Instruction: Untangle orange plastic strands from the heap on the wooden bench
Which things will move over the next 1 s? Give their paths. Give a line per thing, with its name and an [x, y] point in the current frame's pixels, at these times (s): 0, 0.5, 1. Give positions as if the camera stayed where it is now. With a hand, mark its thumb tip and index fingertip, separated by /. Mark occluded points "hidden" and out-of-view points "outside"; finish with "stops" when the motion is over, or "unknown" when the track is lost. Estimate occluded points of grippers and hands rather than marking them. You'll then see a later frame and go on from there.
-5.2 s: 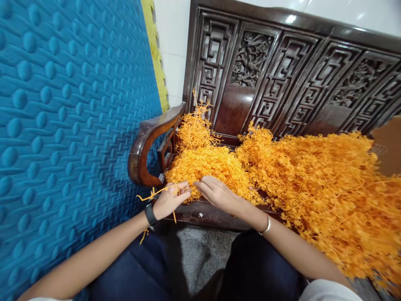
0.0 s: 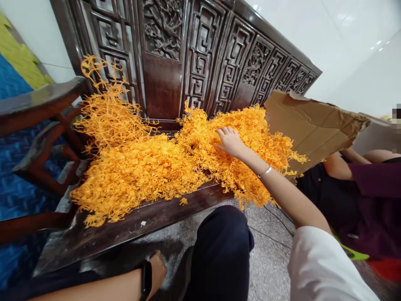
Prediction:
orange plastic sprig with florets: hidden [195, 116] [216, 103]
right hand: [217, 146]/[214, 134] [197, 116]/[199, 116] [217, 98]/[214, 96]

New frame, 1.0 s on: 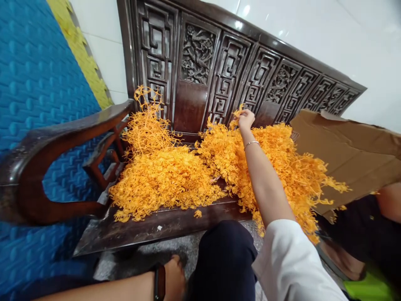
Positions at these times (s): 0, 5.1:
orange plastic sprig with florets: [238, 120] [138, 273]
left hand: [181, 285]/[184, 287] [180, 226]/[169, 242]

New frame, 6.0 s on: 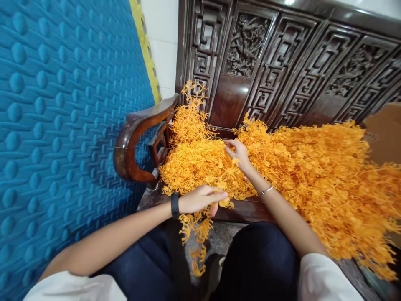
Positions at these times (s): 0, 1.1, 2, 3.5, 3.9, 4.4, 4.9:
orange plastic sprig with florets: [197, 226] hidden [193, 209] [185, 220] [194, 221] [193, 206] [189, 209]
right hand: [226, 148]/[222, 143] [213, 181]/[204, 170] [207, 174]/[207, 168] [233, 129]/[234, 133] [209, 147]/[211, 144] [199, 176]/[204, 180] [202, 173]/[207, 175]

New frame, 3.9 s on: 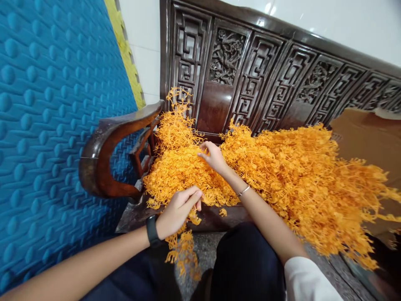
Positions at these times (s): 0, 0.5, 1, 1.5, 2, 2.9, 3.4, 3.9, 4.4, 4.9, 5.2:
orange plastic sprig with florets: [184, 238] [182, 220] [177, 224] [166, 248] [175, 226] [177, 216] [181, 220] [182, 222] [181, 219] [183, 212] [184, 211]
left hand: [202, 190]/[201, 206] [187, 179]/[187, 187] [191, 180]/[190, 189] [193, 195]/[192, 206] [193, 182]/[191, 187] [191, 176]/[187, 179] [200, 186]/[197, 190] [201, 185]/[197, 189] [194, 177]/[189, 181] [189, 171]/[186, 175] [197, 181]/[189, 177]
right hand: [197, 153]/[199, 149] [188, 185]/[193, 188] [191, 181]/[196, 183] [226, 153]/[227, 156] [201, 167]/[201, 168] [190, 174]/[190, 160] [184, 177]/[186, 157] [183, 178]/[188, 157] [197, 170]/[194, 157] [189, 193]/[189, 182] [194, 180]/[197, 178]

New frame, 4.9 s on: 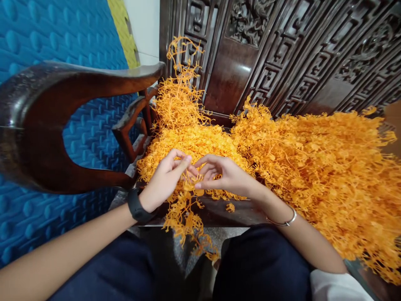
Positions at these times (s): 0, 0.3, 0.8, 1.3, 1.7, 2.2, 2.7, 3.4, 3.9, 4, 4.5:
orange plastic sprig with florets: [185, 213] [186, 212] [156, 225] [179, 215] [181, 215] [178, 222] [190, 224] [181, 215] [179, 222] [163, 237] [169, 240]
left hand: [195, 158]/[190, 163] [205, 173]/[194, 166] [197, 173]/[190, 181] [197, 167]/[192, 172] [203, 175]/[193, 163] [201, 175]/[196, 183] [199, 187]/[199, 192] [205, 187]/[190, 197] [211, 187]/[202, 184] [210, 183]/[203, 187] [211, 177]/[204, 184]
right hand: [194, 189]/[193, 172] [201, 172]/[204, 168] [231, 140]/[235, 139] [207, 160]/[206, 162] [195, 187]/[195, 185] [198, 165]/[205, 163] [223, 134]/[225, 134] [191, 174]/[188, 158] [203, 173]/[205, 162] [210, 164]/[214, 160] [216, 145]/[221, 150]

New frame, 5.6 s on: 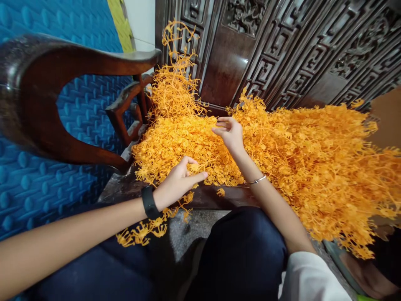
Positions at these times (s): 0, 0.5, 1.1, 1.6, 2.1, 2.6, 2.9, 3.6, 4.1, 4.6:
orange plastic sprig with florets: [162, 217] [167, 207] [165, 207] [167, 200] [165, 226] [163, 232] [157, 231] [160, 199] [161, 199] [165, 194]
left hand: [208, 173]/[199, 167] [206, 172]/[196, 160] [196, 161]/[193, 178] [192, 154]/[188, 172] [198, 189]/[201, 212] [198, 185]/[211, 201] [191, 171]/[191, 183] [182, 156]/[176, 157] [187, 162]/[180, 165] [186, 166]/[178, 170]
right hand: [212, 128]/[217, 122] [193, 167]/[196, 162] [198, 141]/[203, 142] [194, 130]/[199, 132] [218, 123]/[218, 124] [210, 128]/[213, 128] [211, 126]/[213, 126] [183, 163]/[185, 160] [189, 166]/[193, 164] [190, 170]/[188, 169]

